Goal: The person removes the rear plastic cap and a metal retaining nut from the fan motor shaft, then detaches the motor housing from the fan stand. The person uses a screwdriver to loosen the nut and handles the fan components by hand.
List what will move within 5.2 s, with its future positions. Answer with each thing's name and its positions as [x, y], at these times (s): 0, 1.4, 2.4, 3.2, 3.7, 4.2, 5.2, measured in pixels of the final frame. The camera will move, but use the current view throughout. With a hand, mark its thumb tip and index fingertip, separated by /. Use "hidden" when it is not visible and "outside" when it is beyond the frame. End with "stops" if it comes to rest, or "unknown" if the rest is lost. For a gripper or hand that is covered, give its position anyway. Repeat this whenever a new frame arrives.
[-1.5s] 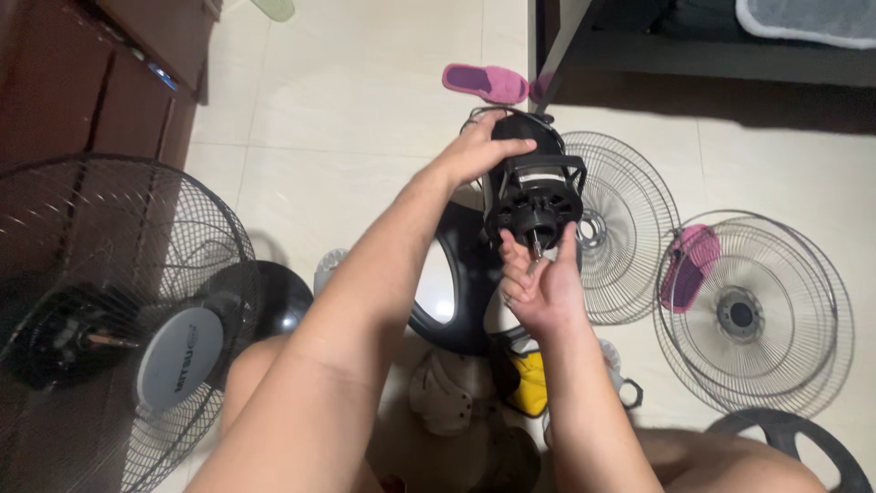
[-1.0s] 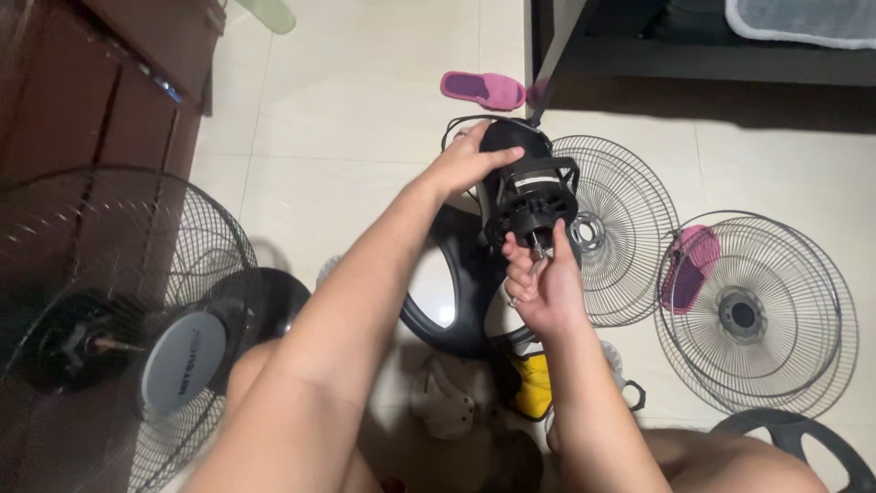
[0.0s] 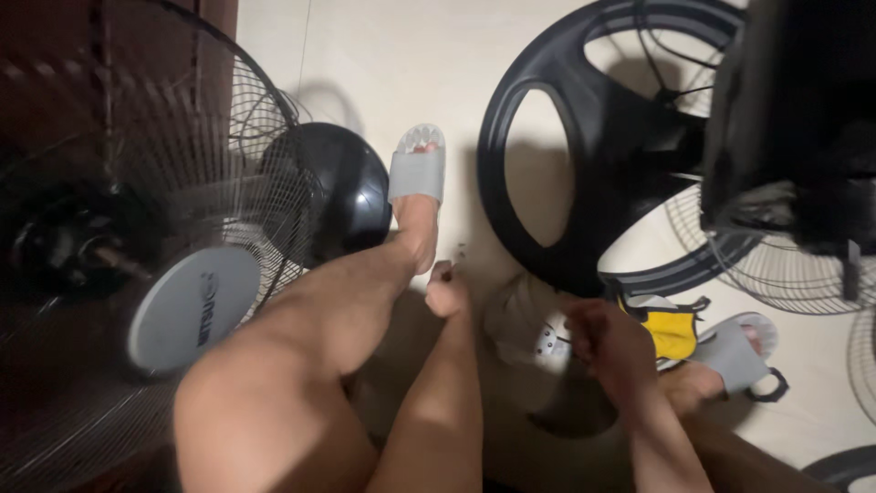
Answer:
black fan motor head: [801, 123] [801, 123] [801, 123] [801, 123] [812, 109] [828, 108] [831, 126]
screwdriver: hidden [700, 330] [796, 296] [783, 268] [792, 263] [756, 249] [768, 263]
left hand: [454, 267]/[448, 263] [615, 230]/[629, 220] [736, 197]/[744, 207] [739, 187]/[728, 203] [865, 40]/outside [870, 68]/outside [868, 94]/outside
right hand: [592, 309]/[569, 311] [719, 353]/[696, 337] [807, 325]/[787, 318] [781, 286]/[762, 298] [797, 283]/[786, 289] [774, 259]/[720, 268] [778, 274]/[771, 272]

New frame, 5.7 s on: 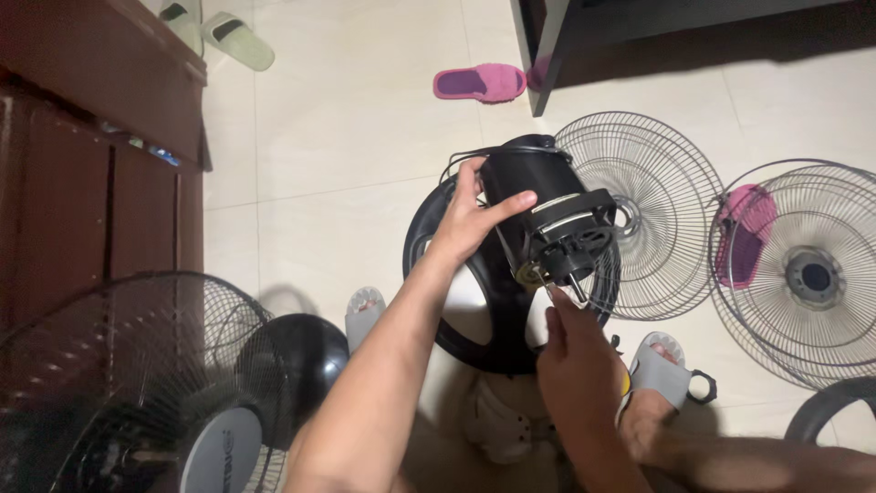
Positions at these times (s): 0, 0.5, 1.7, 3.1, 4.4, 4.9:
screwdriver: [550, 290] [563, 300] [562, 301] [561, 300] [565, 293] [569, 302]
right hand: [550, 315]/[554, 292] [566, 306]/[569, 304] [570, 309]/[558, 315] [566, 308]/[563, 310] [562, 299]/[582, 308] [579, 296]/[563, 306]

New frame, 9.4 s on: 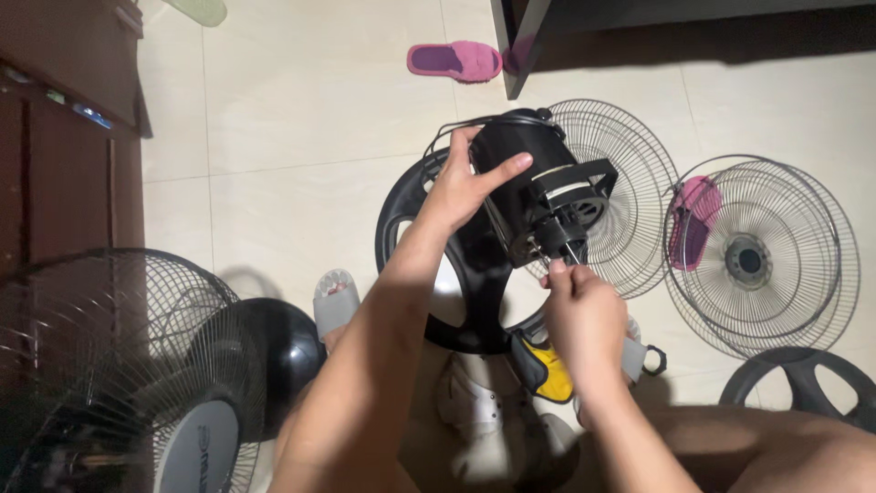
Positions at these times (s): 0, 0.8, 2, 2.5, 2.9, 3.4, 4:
screwdriver: [547, 267] [551, 270] [545, 265] [537, 268] [536, 316] [500, 315] [484, 324]
left hand: [524, 161]/[484, 133] [526, 159]/[490, 131] [526, 161]/[486, 129] [521, 160]/[483, 127] [432, 164]/[436, 182] [392, 336]/[384, 336] [404, 345]/[399, 335]
right hand: [558, 265]/[547, 289] [549, 271]/[562, 280] [551, 267]/[543, 283] [546, 268]/[541, 282] [547, 311]/[535, 333] [504, 328]/[506, 322] [492, 338]/[496, 337]

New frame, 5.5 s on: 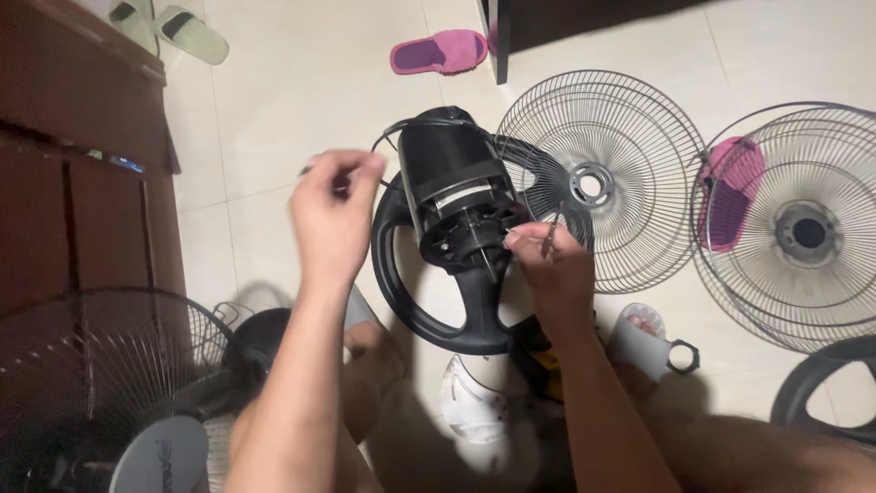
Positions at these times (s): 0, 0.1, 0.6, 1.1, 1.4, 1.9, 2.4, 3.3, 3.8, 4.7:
screwdriver: [550, 238] [555, 238] [545, 250] [553, 246] [558, 233] [558, 238] [525, 253] [522, 252] [536, 232] [541, 248]
left hand: [376, 160]/[374, 163] [409, 141]/[396, 137] [469, 146]/[417, 101] [464, 155]/[405, 104] [455, 162]/[396, 109] [455, 159]/[400, 112] [453, 162]/[401, 116] [450, 169]/[404, 122] [450, 166]/[399, 126] [442, 170]/[401, 125]
right hand: [515, 241]/[515, 236] [516, 237]/[518, 234] [513, 241]/[521, 235] [519, 252]/[531, 245] [524, 253]/[541, 235] [524, 252]/[547, 232] [525, 247]/[529, 215] [522, 251]/[525, 217] [511, 242]/[530, 223] [510, 258]/[531, 237]

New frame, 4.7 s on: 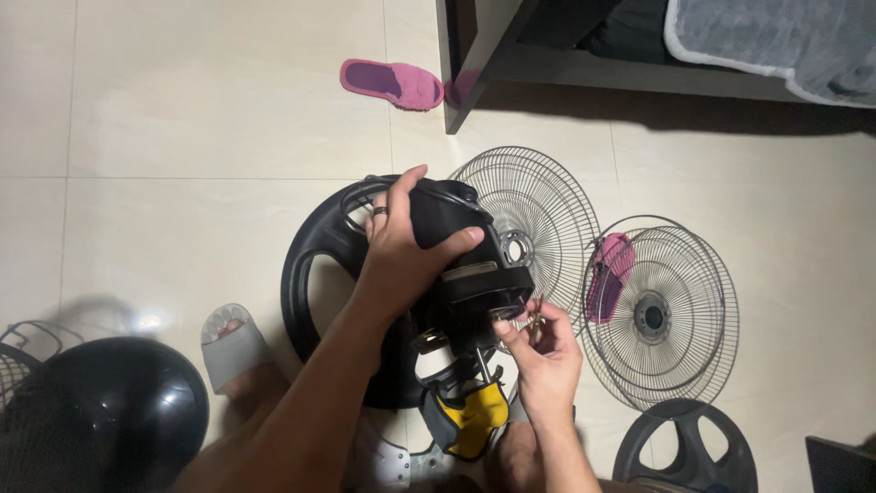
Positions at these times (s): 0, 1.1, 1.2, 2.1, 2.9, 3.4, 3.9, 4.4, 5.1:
screwdriver: [535, 320] [535, 326] [535, 326] [536, 323] [534, 342] [532, 332] [532, 335] [536, 325] [541, 319]
right hand: [502, 326]/[523, 306] [508, 325]/[502, 327] [508, 324]/[503, 327] [511, 319]/[517, 316] [506, 326]/[521, 322] [508, 327]/[503, 326] stops

